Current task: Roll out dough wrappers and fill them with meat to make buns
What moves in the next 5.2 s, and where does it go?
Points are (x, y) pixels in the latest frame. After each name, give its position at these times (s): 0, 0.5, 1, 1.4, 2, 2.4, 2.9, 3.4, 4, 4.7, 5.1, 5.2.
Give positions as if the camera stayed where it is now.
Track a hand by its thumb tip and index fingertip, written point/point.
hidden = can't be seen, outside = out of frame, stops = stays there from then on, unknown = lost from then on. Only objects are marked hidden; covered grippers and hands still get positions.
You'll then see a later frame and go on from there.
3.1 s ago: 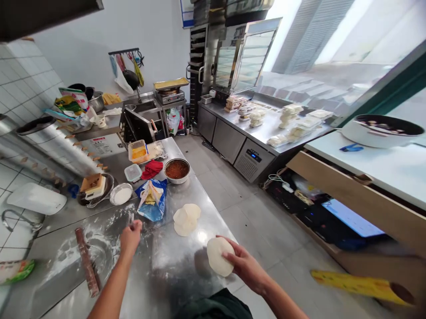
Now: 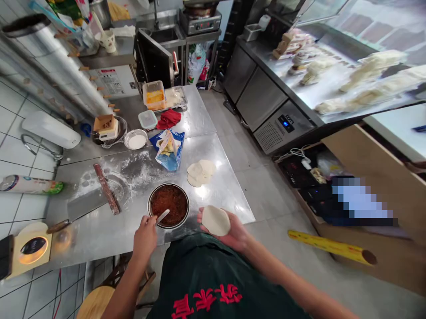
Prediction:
round dough wrapper: (216, 221) (195, 219) (196, 219) (203, 216) (184, 198) (194, 199) (196, 213) (196, 214) (195, 213) (176, 193) (178, 193) (182, 194)
flat metal filling spatula: (162, 216) (170, 202) (179, 213) (174, 215) (178, 204) (163, 201) (169, 204) (172, 210) (175, 216) (173, 196) (174, 198) (170, 199)
left hand: (155, 222)/(158, 219) (165, 207)/(167, 205) (174, 217)/(177, 216) (173, 214)/(173, 221) (167, 220)/(176, 204) (158, 212)/(161, 202) (164, 213)/(166, 206) (168, 215)/(170, 208) (172, 216)/(177, 217) (165, 211)/(171, 196) (163, 212)/(172, 197) (159, 211)/(166, 197)
right hand: (217, 209)/(205, 211) (198, 210)/(189, 213) (199, 210)/(191, 213) (206, 203)/(198, 207) (190, 186)/(180, 186) (198, 190)/(189, 187) (200, 206)/(191, 204) (200, 206)/(192, 204) (200, 206)/(192, 204) (182, 184)/(175, 184) (185, 182)/(176, 182) (188, 183)/(179, 183)

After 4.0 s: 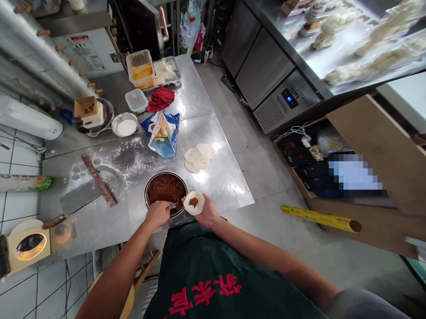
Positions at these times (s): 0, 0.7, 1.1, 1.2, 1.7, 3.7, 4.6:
round dough wrapper: (194, 203) (172, 184) (173, 184) (178, 185) (195, 199) (193, 192) (195, 194)
flat metal filling spatula: (172, 206) (168, 188) (169, 190) (164, 191) (166, 187) (166, 198) (171, 207)
left hand: (169, 207)/(175, 207) (160, 204)/(166, 188) (158, 206)/(167, 189) (153, 205)/(160, 190) (162, 194)/(163, 186) (161, 201)/(165, 197) (168, 208)/(172, 205)
right hand: (198, 195)/(190, 193) (177, 174)/(169, 174) (181, 171)/(170, 172) (184, 172)/(175, 172) (199, 193)/(191, 190) (200, 183)/(192, 182) (201, 185)/(195, 184)

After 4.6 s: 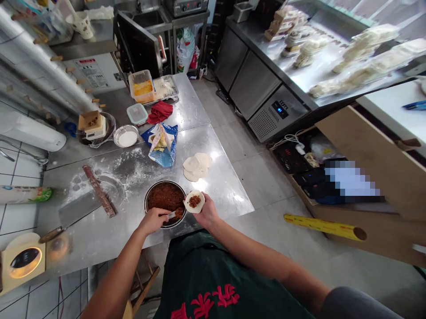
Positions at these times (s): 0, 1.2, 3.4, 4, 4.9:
round dough wrapper: (194, 201) (178, 194) (156, 219) (202, 218) (196, 208)
flat metal filling spatula: (170, 215) (173, 199) hidden (157, 213) (166, 214)
left hand: (168, 216)/(172, 214) (161, 214)/(173, 197) (136, 209)/(155, 200) (155, 211)/(155, 209) (170, 216)/(173, 215)
right hand: (200, 193)/(194, 192) (185, 180)/(175, 181) (194, 184)/(186, 177) (201, 201)/(192, 205) (198, 199)/(190, 198)

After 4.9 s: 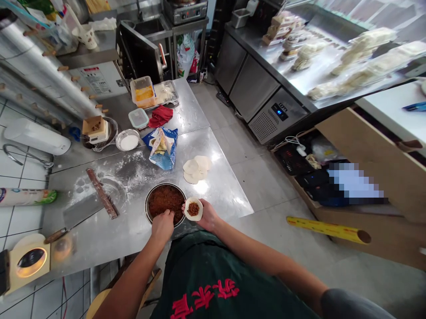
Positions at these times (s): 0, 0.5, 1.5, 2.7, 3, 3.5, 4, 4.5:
round dough wrapper: (194, 209) (197, 205) (197, 206) (175, 196) (175, 195) (181, 196) (204, 200) (206, 206)
flat metal filling spatula: (166, 214) (170, 215) hidden (175, 198) (178, 195) (177, 196) (165, 205) (172, 212)
left hand: (170, 217)/(173, 216) (168, 215)/(172, 216) (170, 205)/(172, 204) (165, 216)/(172, 200) (167, 216)/(176, 200) (171, 214)/(177, 198) (160, 212)/(163, 206) (171, 217)/(175, 214)
right hand: (196, 200)/(189, 200) (201, 194)/(192, 196) (200, 196)/(194, 196) (181, 183)/(173, 185) (183, 184)/(175, 184) (189, 183)/(178, 183) (207, 190)/(197, 190) (208, 196)/(202, 196)

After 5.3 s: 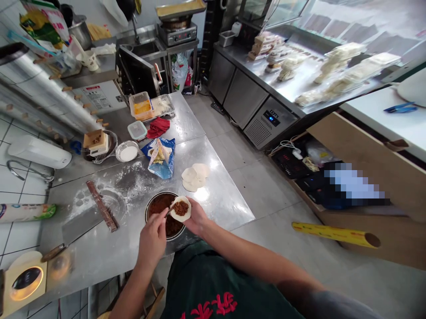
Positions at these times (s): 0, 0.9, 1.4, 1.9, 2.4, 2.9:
round dough wrapper: (180, 209) (193, 206) (223, 204) (239, 188) (213, 179) (209, 201)
flat metal filling spatula: (170, 209) (168, 211) (162, 233) (162, 233) hidden hidden
small pale yellow cheese piece: hidden hidden hidden hidden (212, 179) (205, 201)
left hand: (164, 220)/(168, 209) (157, 227)/(164, 212) (167, 165)/(169, 164) (176, 155)/(172, 153) (212, 183)/(215, 174) (201, 206)/(204, 202)
right hand: (185, 197)/(178, 199) (194, 196)/(187, 195) (225, 195)/(218, 194) (240, 179)/(235, 178) (216, 167)/(208, 169) (208, 198)/(201, 195)

